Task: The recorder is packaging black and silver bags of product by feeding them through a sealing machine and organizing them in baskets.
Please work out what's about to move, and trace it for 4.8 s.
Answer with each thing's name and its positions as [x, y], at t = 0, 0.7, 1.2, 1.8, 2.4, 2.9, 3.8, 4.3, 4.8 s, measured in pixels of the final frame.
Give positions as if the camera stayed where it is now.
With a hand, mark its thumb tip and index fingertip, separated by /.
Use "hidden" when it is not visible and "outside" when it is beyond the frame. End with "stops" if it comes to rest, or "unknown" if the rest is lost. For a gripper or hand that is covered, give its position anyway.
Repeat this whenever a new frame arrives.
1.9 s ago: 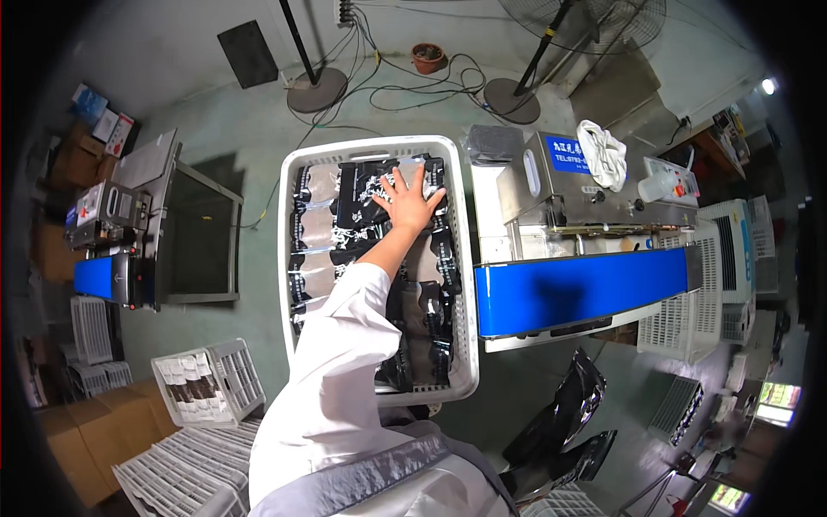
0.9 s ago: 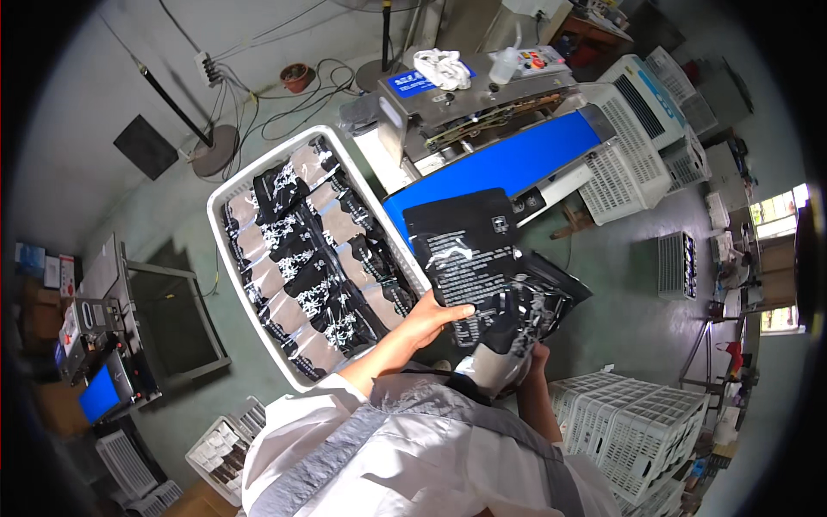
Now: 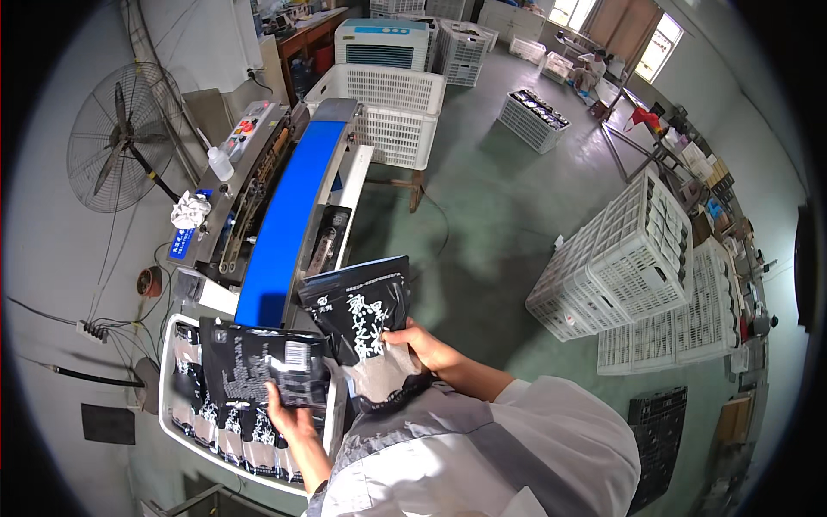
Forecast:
black and silver product bag: [265, 368] [218, 383] stops
black and silver product bag: [368, 333] [425, 298] [419, 291] [403, 293] [409, 309] [385, 317] [341, 339] [247, 385] [252, 386]
left hand: [266, 384]/[273, 371] [217, 371]/[196, 368] [238, 344]/[206, 349] [222, 393]/[215, 398] [244, 367]/[212, 362] [234, 363]/[204, 352] [338, 365]/[342, 357] [260, 375]/[274, 367] [268, 361]/[235, 358]
right hand: [383, 338]/[370, 326] [440, 297]/[424, 305] [436, 289]/[424, 296] [418, 286]/[412, 295] [417, 310]/[410, 311] [393, 316]/[387, 310] [363, 311]/[352, 321] [362, 335]/[355, 344] [367, 333]/[363, 341]

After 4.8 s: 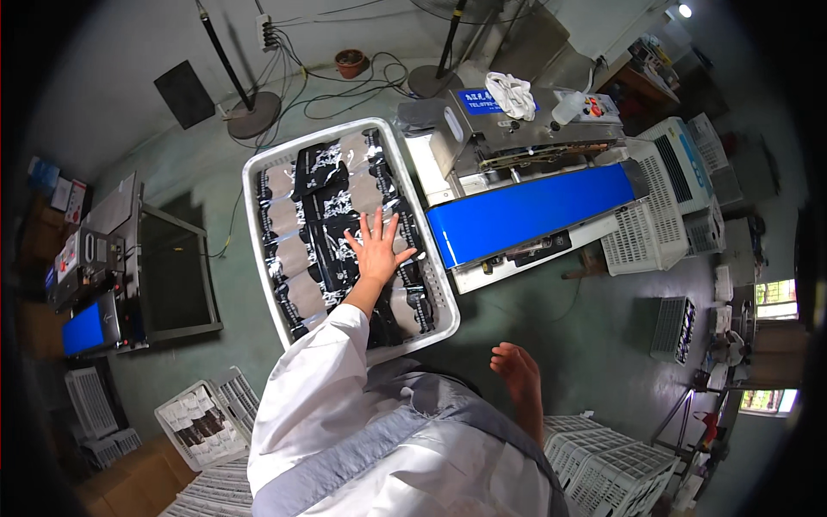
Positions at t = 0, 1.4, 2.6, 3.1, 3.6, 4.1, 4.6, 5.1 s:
left hand: [413, 251]/[395, 215] [477, 283]/[476, 265] [631, 275]/[638, 264] [653, 237]/[656, 230] [641, 228]/[640, 223] stops
right hand: [517, 349]/[503, 345] [558, 362]/[549, 357] [758, 339]/[756, 328] [682, 250]/[678, 247] [613, 216]/[613, 219] [606, 192]/[608, 201] [602, 187]/[604, 193] [607, 189]/[607, 192]

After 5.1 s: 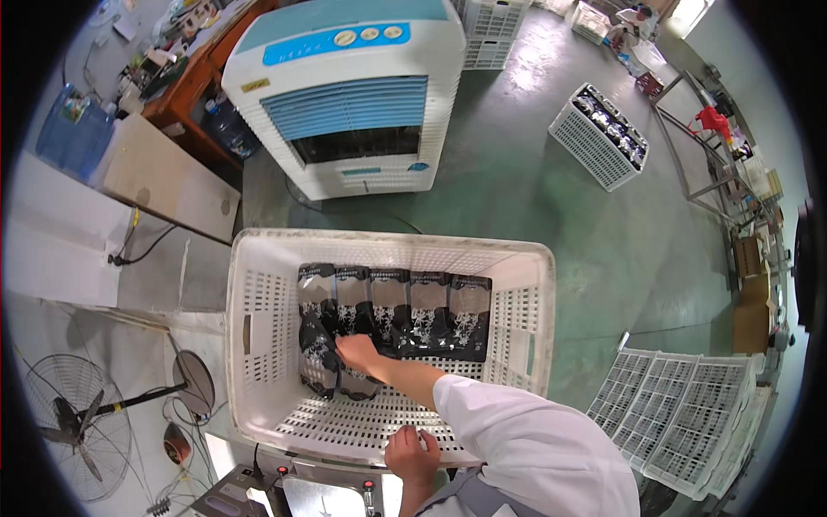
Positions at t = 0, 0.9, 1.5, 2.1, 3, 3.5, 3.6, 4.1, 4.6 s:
black and silver product bag: [318, 355] outside outside outside [595, 506] [592, 502] [556, 516] outside outside
black and silver product bag: [359, 367] outside hidden hidden outside [661, 491] [644, 487] [635, 509] outside
left hand: [423, 435]/[414, 430] [409, 467]/[362, 452] outside/[525, 494] outside [555, 499]/[551, 468] [548, 503]/[547, 474] outside/[514, 490] outside outside
right hand: [336, 351]/[343, 348] outside/[527, 498] outside outside [644, 479]/[649, 443] [603, 487]/[595, 470] [604, 473]/[593, 456] [639, 475]/[604, 463] outside

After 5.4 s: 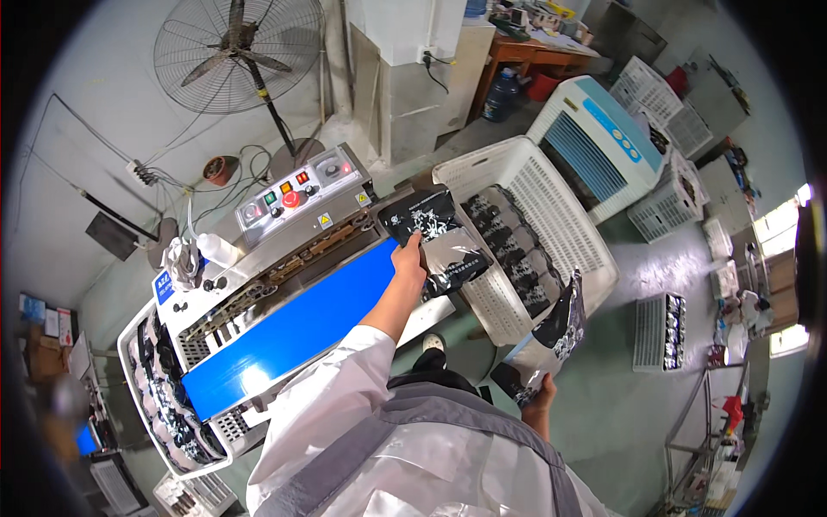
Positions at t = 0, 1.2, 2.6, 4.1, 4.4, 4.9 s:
black and silver product bag: [437, 240] [413, 239] [361, 276] [301, 306] stops
black and silver product bag: [545, 344] [526, 276] [498, 277] [416, 246] [408, 246] [392, 261]
left hand: [418, 230]/[417, 234] [386, 242]/[385, 252] [335, 276]/[332, 283] [443, 291]/[421, 248] [435, 300]/[419, 255] [414, 313]/[404, 278]
right hand: [547, 375]/[535, 356] [544, 300]/[522, 289] [522, 301]/[499, 288] [432, 236]/[431, 243] [422, 242]/[423, 249] [410, 258]/[412, 261]

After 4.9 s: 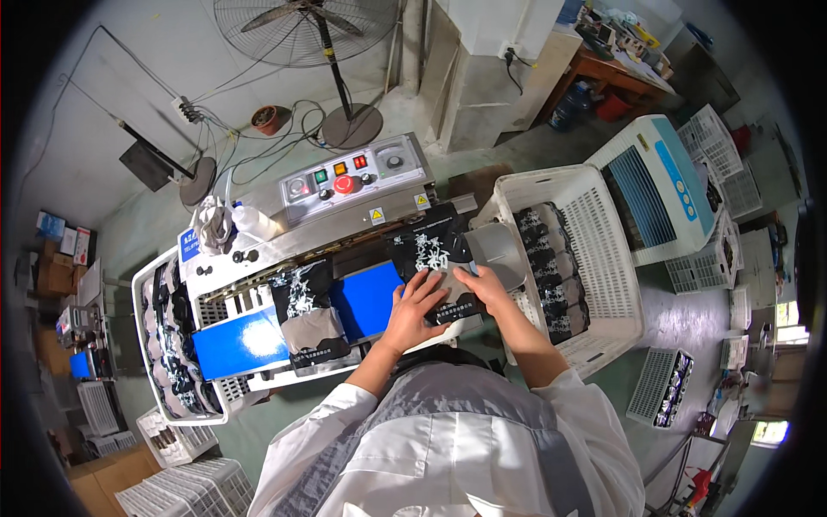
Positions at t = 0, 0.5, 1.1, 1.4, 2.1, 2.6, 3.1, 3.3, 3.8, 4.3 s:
black and silver product bag: [437, 268] [419, 274] [393, 288] [372, 285] [338, 293] [322, 300] [288, 285] [288, 284] [279, 306] [277, 319]
left hand: [446, 327]/[446, 290] [380, 263]/[371, 259] [352, 277]/[345, 272] [337, 278]/[328, 272] [347, 306]/[316, 287] [326, 307]/[296, 287] [296, 281]/[271, 268] [291, 279]/[266, 266] [279, 309]/[260, 295] [284, 322]/[255, 307]
right hand: [456, 269]/[456, 270] [440, 274]/[437, 279] [408, 289]/[426, 275] [391, 291]/[409, 273] [352, 296]/[371, 272] [355, 313]/[362, 289] [407, 380]/[409, 375] [397, 407]/[396, 404] [362, 416]/[363, 412] [305, 382]/[301, 362]

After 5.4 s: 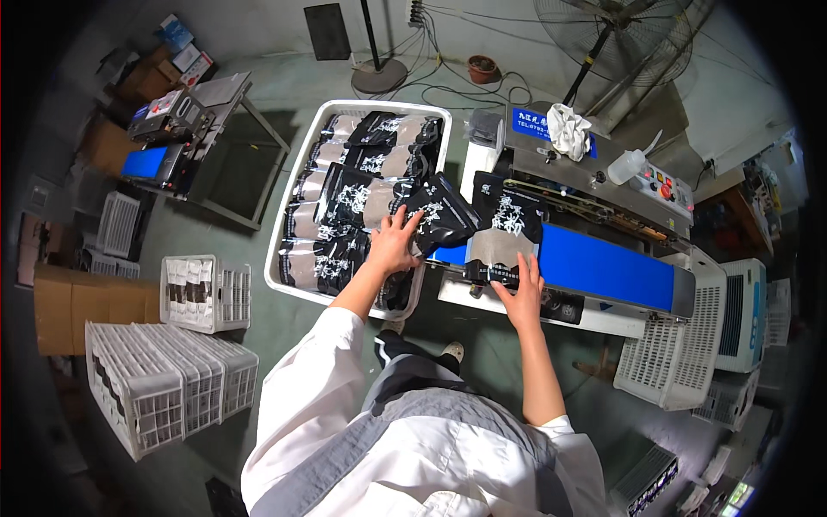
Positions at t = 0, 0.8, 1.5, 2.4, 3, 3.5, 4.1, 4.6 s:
black and silver product bag: [364, 200] [364, 200] [364, 200] [364, 200] [364, 200] [364, 200] [364, 200] [385, 199]
black and silver product bag: [434, 216] [380, 281] [316, 276] [375, 291] [371, 284] [310, 324] [263, 329] [275, 324]
black and silver product bag: [504, 230] [480, 237] [441, 227] [376, 249] [368, 238] [364, 238] [370, 246] [373, 227]
left hand: [413, 262]/[422, 211] [322, 264]/[339, 242] [273, 259]/[287, 252] [314, 271]/[323, 289] [366, 276]/[361, 243] [305, 279]/[284, 278] [265, 280]/[244, 283] [274, 272]/[253, 274]
right hand: [496, 285]/[521, 254] [486, 300]/[498, 261] [433, 267]/[462, 258] [403, 244]/[402, 224] [376, 238]/[378, 225] [353, 233]/[351, 209] [354, 250]/[353, 225] [356, 210]/[365, 193]

